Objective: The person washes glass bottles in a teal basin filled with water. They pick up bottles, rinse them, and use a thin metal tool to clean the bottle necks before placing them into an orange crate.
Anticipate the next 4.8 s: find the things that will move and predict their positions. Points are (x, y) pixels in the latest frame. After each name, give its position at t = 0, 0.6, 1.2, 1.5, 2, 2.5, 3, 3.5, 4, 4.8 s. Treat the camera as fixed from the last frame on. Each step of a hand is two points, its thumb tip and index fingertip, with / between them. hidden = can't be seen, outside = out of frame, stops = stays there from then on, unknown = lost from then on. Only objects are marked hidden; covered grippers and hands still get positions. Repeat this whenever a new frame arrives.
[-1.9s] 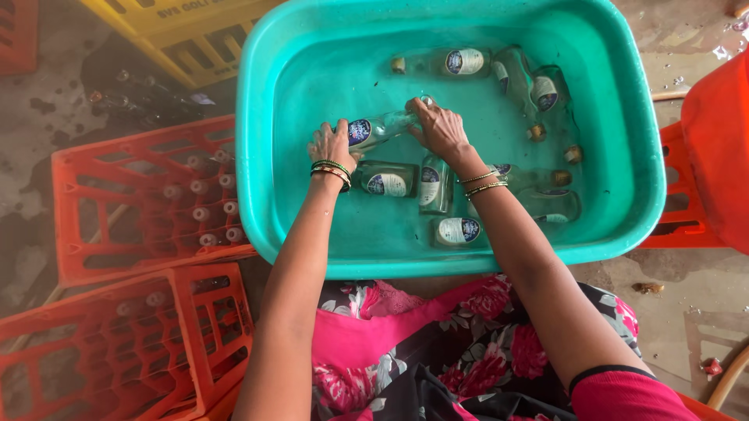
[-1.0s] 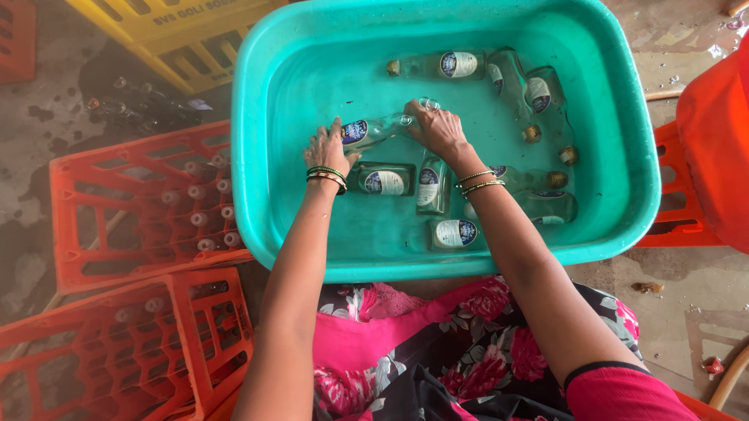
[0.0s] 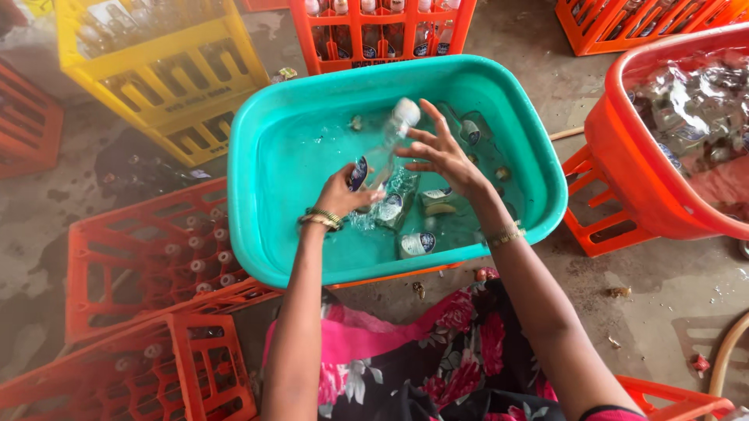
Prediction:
clear glass soda bottle with blue and white label: (379, 158) (357, 157) (345, 170) (349, 172) (362, 173) (372, 146) (89, 201) (153, 268) (181, 261) (188, 251)
left hand: (383, 196)/(370, 175) (309, 160)/(319, 173) (319, 151)/(307, 158) (319, 154)/(310, 157) (330, 157)/(324, 138) (405, 194)/(397, 169) (130, 190)/(73, 176) (174, 271)/(167, 267) (183, 279)/(174, 270) (410, 252)/(407, 227)
right hand: (416, 149)/(420, 111) (412, 145)/(404, 143) (401, 190)/(398, 170) (406, 197)/(403, 174) (409, 205)/(413, 185) (398, 208)/(392, 206) (394, 212)/(380, 191) (401, 203)/(391, 195) (457, 170)/(452, 165) (471, 257)/(470, 241)

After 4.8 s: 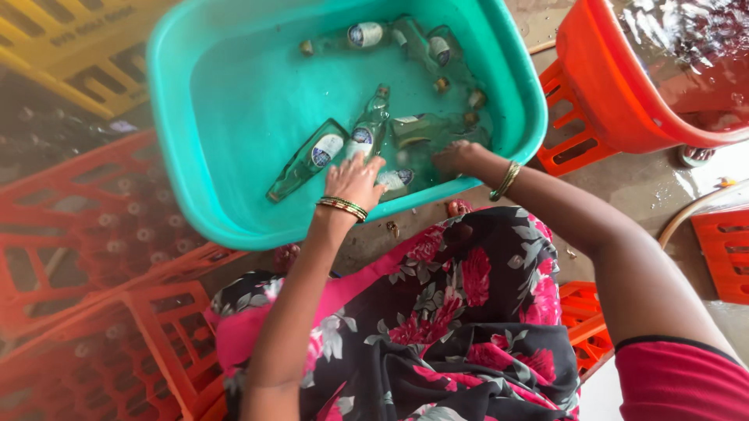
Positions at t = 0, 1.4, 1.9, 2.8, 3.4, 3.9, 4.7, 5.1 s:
clear glass soda bottle with blue and white label: (410, 177) (376, 125) (380, 125) (376, 116) stops
left hand: (385, 189)/(379, 163) (330, 106)/(332, 133) (339, 107)/(338, 106) (345, 103)/(331, 100) (341, 102)/(329, 102) (340, 100)/(329, 103) (309, 88)/(317, 99) (310, 89)/(318, 99)
right hand: (447, 188)/(443, 170) (428, 94)/(435, 115) (438, 96)/(441, 146) (421, 135)/(425, 105) (417, 138)/(423, 109) stops

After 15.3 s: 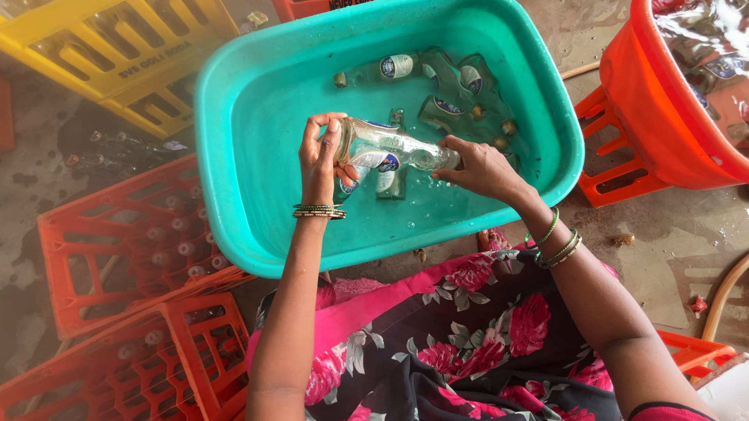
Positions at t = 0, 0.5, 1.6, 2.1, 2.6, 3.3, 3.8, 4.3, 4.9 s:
clear glass soda bottle with blue and white label: (390, 147) (387, 146) (431, 162) (412, 154) (389, 138) (325, 129) hidden hidden (77, 266)
left hand: (331, 122)/(340, 120) (327, 121)/(338, 118) (447, 195)/(433, 167) (411, 186)/(412, 167) (399, 174)/(367, 140) (344, 146)/(321, 129) unknown
right hand: (434, 177)/(441, 150) (431, 178)/(437, 151) (442, 111)/(438, 107) (432, 147)/(415, 128) (423, 120)/(412, 119) (645, 197)/(638, 188) (507, 381)/(491, 375) (548, 238)/(551, 234) (594, 234)/(596, 212)

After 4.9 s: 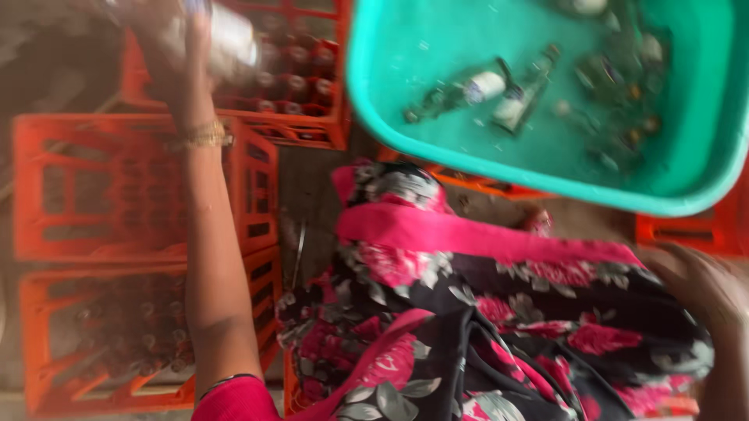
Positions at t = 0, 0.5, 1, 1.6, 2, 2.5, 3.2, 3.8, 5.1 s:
clear glass soda bottle with blue and white label: (211, 33) (206, 58) (250, 81) (244, 77) (232, 77) (238, 84) (238, 84) hidden hidden
clear glass soda bottle with white top: hidden (602, 142) (602, 142) (602, 142) (602, 142) (602, 142) (602, 142) (602, 142) (544, 83)
left hand: (201, 41)/(137, 23) (237, 55)/(210, 46) (266, 96)/(244, 81) (258, 78)/(224, 49) (243, 84)/(216, 66) (239, 86)/(217, 70) (232, 108)/(218, 95) (473, 77)/(479, 34) (527, 43)/(510, 42)
right hand: (644, 259)/(655, 243) (672, 243)/(662, 249) (661, 251)/(648, 255) (667, 261)/(660, 259) (641, 253)/(628, 236) (596, 281)/(584, 267) (588, 291)/(584, 277) (622, 120)/(633, 91) (634, 83)/(607, 114)

